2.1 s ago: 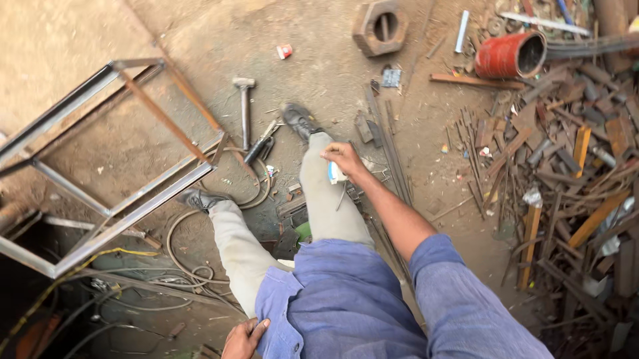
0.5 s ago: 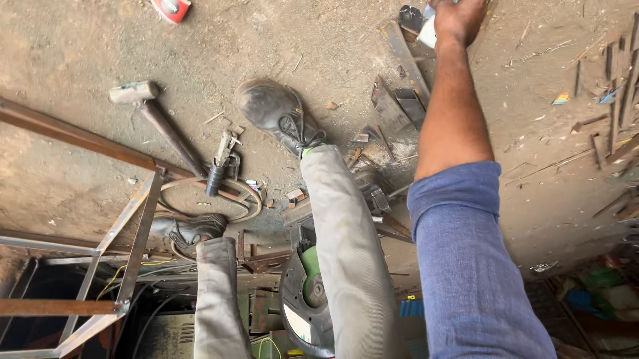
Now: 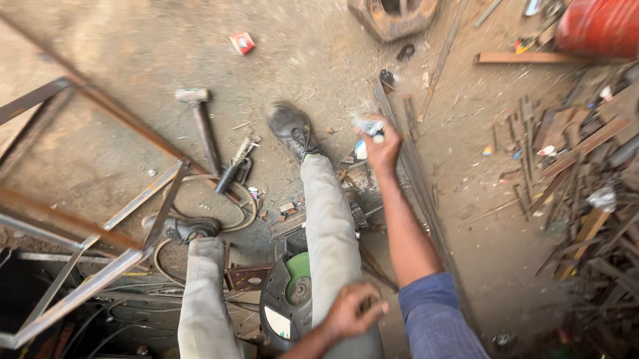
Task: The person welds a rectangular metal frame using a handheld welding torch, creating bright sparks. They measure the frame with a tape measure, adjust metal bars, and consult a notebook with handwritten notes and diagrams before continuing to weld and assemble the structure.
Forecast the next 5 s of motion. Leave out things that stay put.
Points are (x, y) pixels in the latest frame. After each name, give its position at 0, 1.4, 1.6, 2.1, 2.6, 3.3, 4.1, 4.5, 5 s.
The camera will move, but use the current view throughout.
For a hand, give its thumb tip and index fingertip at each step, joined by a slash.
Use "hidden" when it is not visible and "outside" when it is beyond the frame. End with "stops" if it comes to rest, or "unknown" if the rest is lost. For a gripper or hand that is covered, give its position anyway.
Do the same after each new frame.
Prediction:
blue and white tape measure: (362, 148) outside outside outside (174, 321) hidden hidden (142, 234) (147, 247)
silver metal hinge: (368, 126) outside outside (142, 358) (159, 279) (160, 217) (163, 204) (173, 210) (173, 210)
silver metal hinge: (368, 128) outside outside outside (120, 318) (127, 240) (125, 236) (99, 275) (130, 279)
left hand: (384, 307)/(375, 305) outside outside outside/(147, 346) (128, 306)/(132, 301) (139, 238)/(133, 229) (144, 235)/(131, 221) (114, 260)/(105, 261) (132, 272)/(134, 268)
right hand: (358, 131)/(368, 119) outside outside outside (148, 310)/(141, 302) (146, 237)/(139, 234) (153, 229)/(120, 211) (125, 229)/(111, 216) (139, 254)/(125, 239)

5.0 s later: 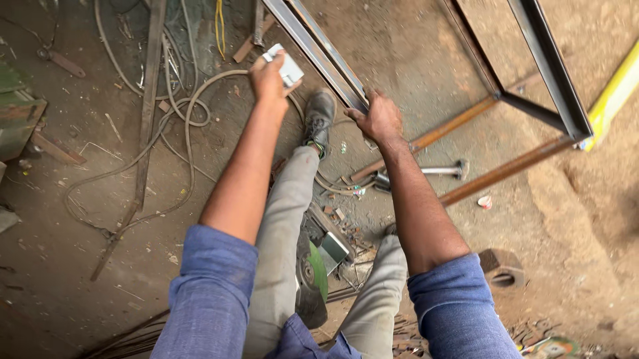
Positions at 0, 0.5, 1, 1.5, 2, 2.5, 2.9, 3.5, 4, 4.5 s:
blue and white tape measure: (369, 142) (364, 144) (369, 145) (371, 139) (368, 142) (398, 178) (460, 288) outside outside outside
silver metal hinge: (285, 66) (287, 55) (290, 48) (292, 46) (281, 44) (263, 29) stops
left hand: (282, 56)/(282, 52) (287, 50)/(285, 44) (295, 42)/(277, 38) (290, 32)/(294, 35) (264, 40)/(263, 39) (350, 177)/(345, 162) (399, 276)/(403, 260) (335, 346)/(333, 339) (373, 330)/(381, 321) outside/(393, 344)
right hand: (348, 114)/(367, 93) (343, 122)/(358, 108) (347, 124)/(361, 109) (346, 120)/(362, 99) (351, 116)/(368, 91) (407, 172)/(401, 167) (467, 282)/(468, 276) outside outside outside

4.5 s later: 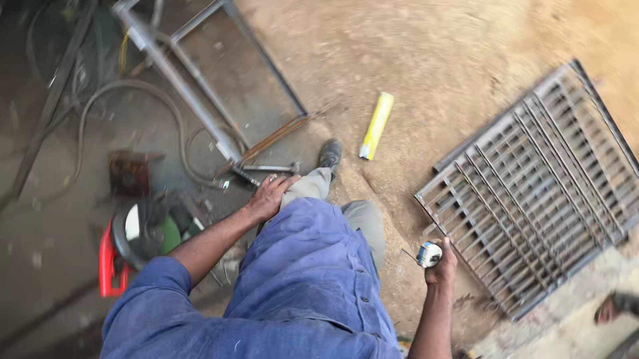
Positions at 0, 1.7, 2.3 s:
blue and white tape measure: (429, 254) (388, 179) (341, 239)
left hand: (290, 199)/(298, 182) (261, 208)/(272, 207) (229, 268)/(259, 244)
right hand: (448, 236)/(436, 239) (366, 161)/(366, 169) (312, 218)/(310, 229)

